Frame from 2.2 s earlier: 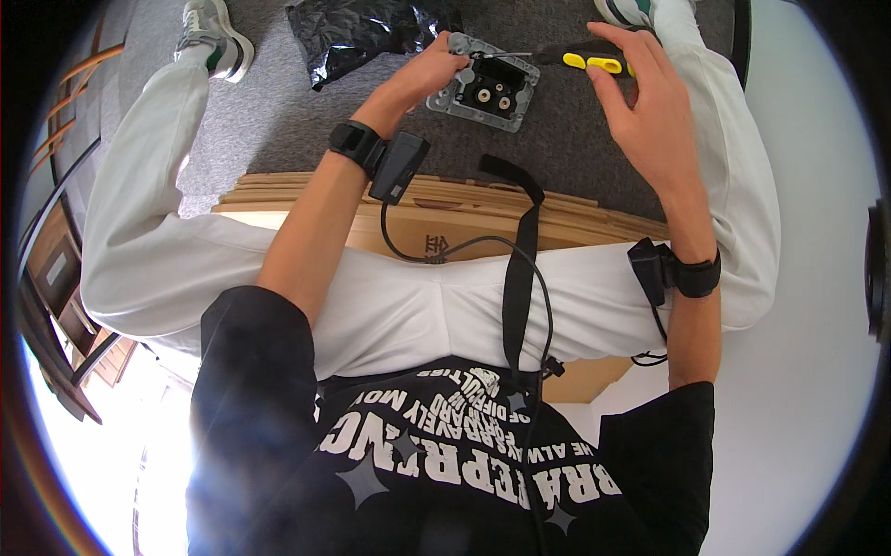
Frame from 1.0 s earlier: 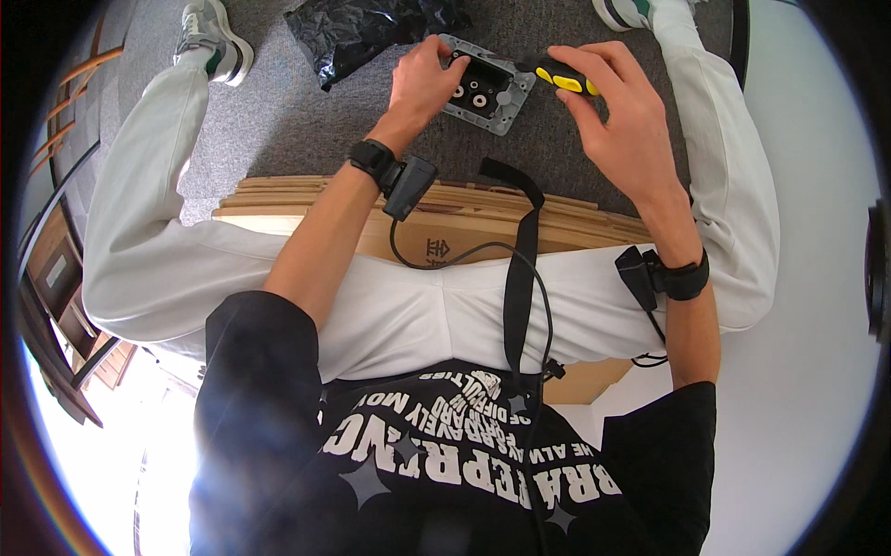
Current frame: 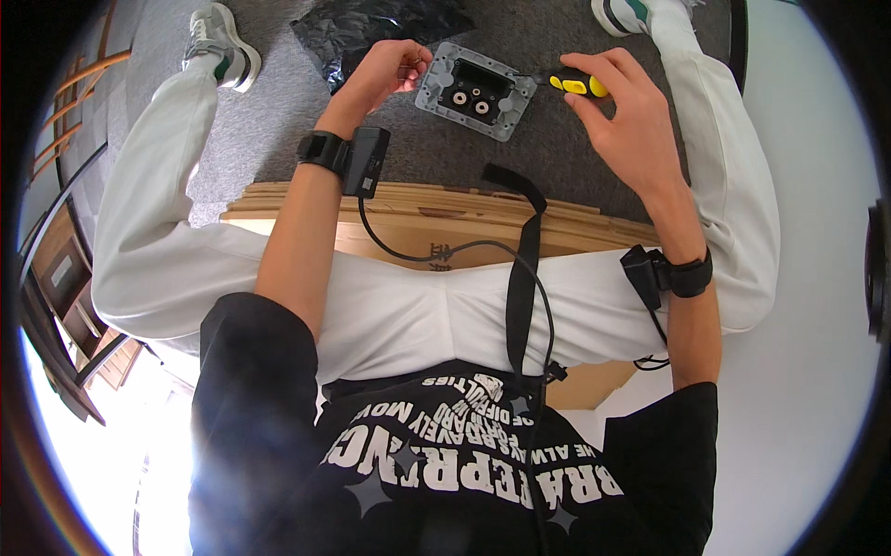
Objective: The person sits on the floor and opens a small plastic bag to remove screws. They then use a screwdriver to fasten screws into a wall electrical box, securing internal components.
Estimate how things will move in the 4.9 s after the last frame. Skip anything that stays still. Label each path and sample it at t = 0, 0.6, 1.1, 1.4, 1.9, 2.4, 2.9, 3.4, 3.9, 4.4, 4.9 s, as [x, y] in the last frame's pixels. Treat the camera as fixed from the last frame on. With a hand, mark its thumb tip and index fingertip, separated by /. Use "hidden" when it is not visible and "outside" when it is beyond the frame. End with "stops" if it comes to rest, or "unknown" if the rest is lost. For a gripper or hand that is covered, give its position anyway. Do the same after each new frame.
black and yellow screwdriver: [564, 81] [522, 91] [496, 98] [495, 98] [516, 75] [526, 66] [500, 92] [485, 99] [477, 102] [448, 93] [485, 114]
gray metal electrical box: [476, 92] [476, 92] [476, 92] [476, 92] [476, 92] [476, 92] [476, 92] [477, 91] [479, 89] [486, 90] [500, 88]
small silver screw: [414, 69] hidden hidden hidden hidden hidden hidden hidden [387, 94] stops
left hand: [419, 50]/[429, 62] [399, 86]/[407, 82] [404, 87]/[407, 77] [400, 87]/[400, 72] [389, 86]/[387, 73] [395, 90]/[388, 85] [380, 89]/[377, 75] [433, 100]/[429, 82] [442, 94]/[440, 99] [454, 92]/[454, 107] [460, 84]/[461, 99]
right hand: [573, 95]/[568, 61] [541, 103]/[529, 69] [520, 114]/[501, 79] [521, 119]/[500, 82] [540, 92]/[523, 56] [548, 86]/[535, 48] [518, 109]/[514, 74] [498, 118]/[499, 81] [455, 117]/[499, 98] [439, 101]/[480, 95] [488, 129]/[511, 121]

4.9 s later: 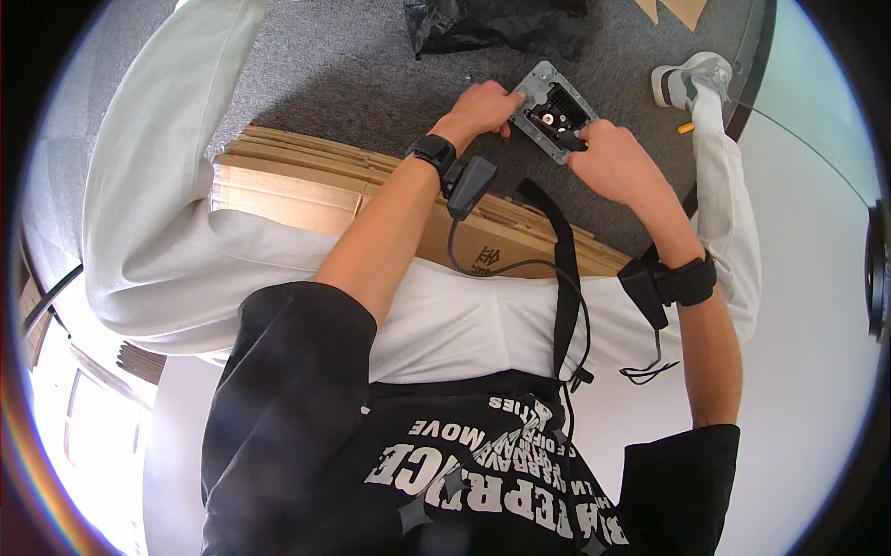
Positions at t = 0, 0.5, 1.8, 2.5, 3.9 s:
black and yellow screwdriver: [574, 140] [564, 136] [577, 128] [576, 128] [590, 124]
left hand: [523, 95]/[506, 105] [520, 97]/[501, 124] [516, 92]/[499, 117] [512, 91]/[490, 100] [515, 94]/[487, 116]
right hand: [578, 157]/[589, 154] [572, 174]/[576, 161] [560, 155]/[560, 133] [563, 134]/[587, 95] [626, 106]/[626, 102]

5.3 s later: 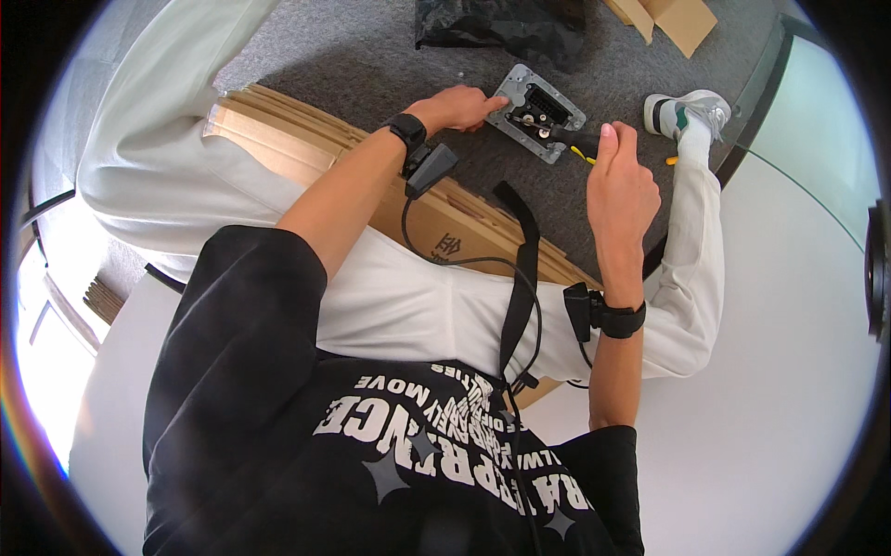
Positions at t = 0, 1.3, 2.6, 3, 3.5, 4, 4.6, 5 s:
black and yellow screwdriver: [578, 143] [574, 148] [579, 144] [579, 145] [572, 136] [567, 137] [577, 123] [577, 143]
left hand: [506, 102]/[469, 126] [506, 102]/[472, 125] [504, 102]/[474, 119] [504, 101]/[478, 118] [504, 101]/[475, 118] [504, 101]/[477, 118] stops
right hand: [604, 135]/[619, 125] [597, 140]/[603, 141] [582, 144]/[602, 125] [596, 133]/[608, 121] [564, 135]/[589, 103] [557, 146]/[587, 109] [569, 134]/[600, 95] [599, 128]/[615, 127]

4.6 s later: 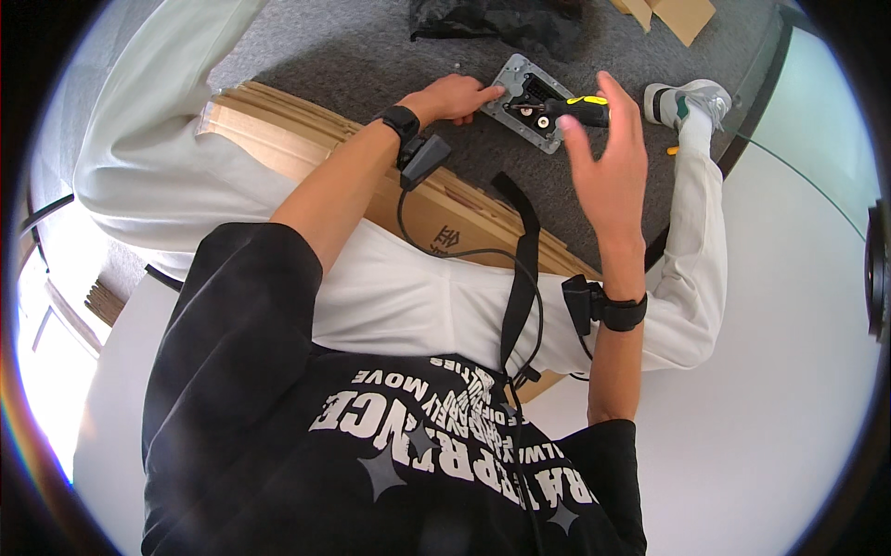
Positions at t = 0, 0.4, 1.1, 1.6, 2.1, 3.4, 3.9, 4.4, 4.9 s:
black and yellow screwdriver: [575, 110] [576, 132] [569, 127] [563, 111] [569, 118] [666, 170] [676, 181] stops
left hand: [500, 93]/[476, 106] [501, 93]/[477, 103] [499, 92]/[476, 103] [498, 92]/[476, 103] [497, 97]/[476, 99] [491, 97]/[474, 89] [489, 95]/[472, 86] [485, 101]/[470, 86] [482, 98]/[468, 90]
right hand: [567, 122]/[598, 81] [598, 116]/[615, 115] [575, 121]/[596, 108] [556, 129]/[578, 84] [582, 136]/[574, 109] [660, 188]/[677, 159] [667, 196]/[689, 177] stops

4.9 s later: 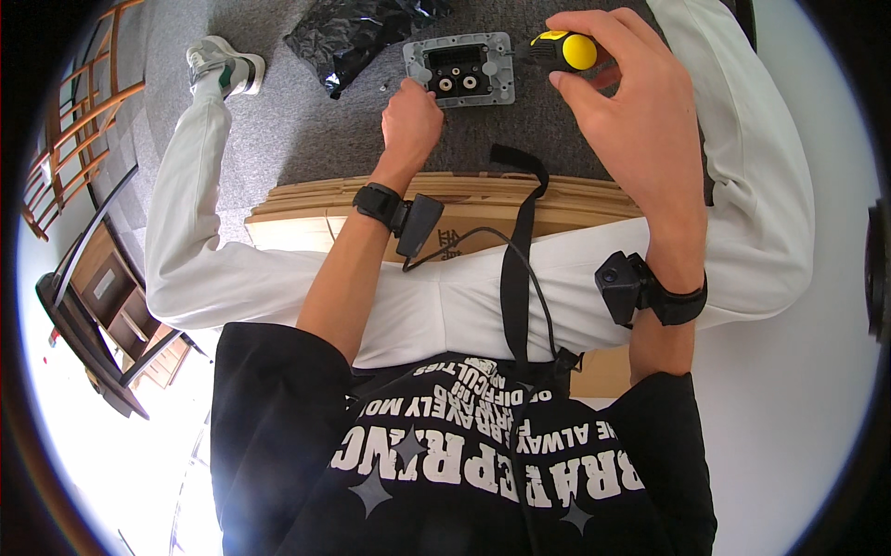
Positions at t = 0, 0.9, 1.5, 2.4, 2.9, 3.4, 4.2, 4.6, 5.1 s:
left hand: [431, 94]/[417, 96] [430, 90]/[420, 91] [431, 91]/[417, 90] [431, 92]/[416, 92] [433, 92]/[417, 93] [429, 95]/[413, 90] [431, 92]/[416, 93] [429, 93]/[418, 97] [409, 98]/[400, 101]

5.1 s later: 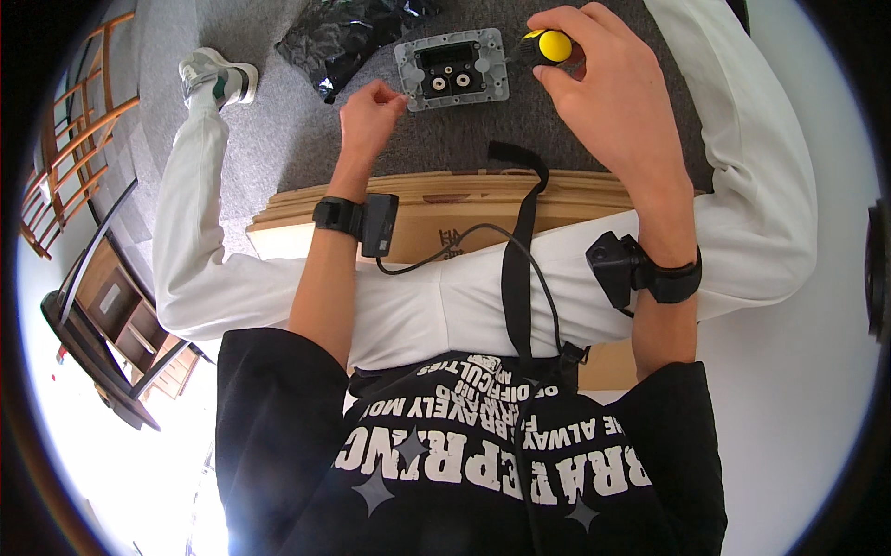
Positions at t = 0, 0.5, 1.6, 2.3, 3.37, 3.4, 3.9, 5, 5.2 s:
black and yellow screwdriver: [539, 49] [532, 53] [513, 47] [513, 47] [505, 48] [506, 48] [540, 32] [520, 32] [517, 34]
left hand: [404, 99]/[395, 103] [370, 99]/[361, 101] [375, 104]/[365, 98] [369, 100]/[366, 98] [364, 99]/[364, 97] [364, 99]/[364, 98] [349, 85]/[345, 85] [423, 75]/[419, 60] [425, 75]/[419, 62]
right hand: [551, 64]/[543, 26] [546, 71]/[537, 34] [525, 65]/[516, 29] [524, 64]/[515, 26] [521, 63]/[505, 22] [521, 63]/[506, 23] [548, 40]/[556, 10] [530, 42]/[545, 18] [529, 42]/[543, 17]

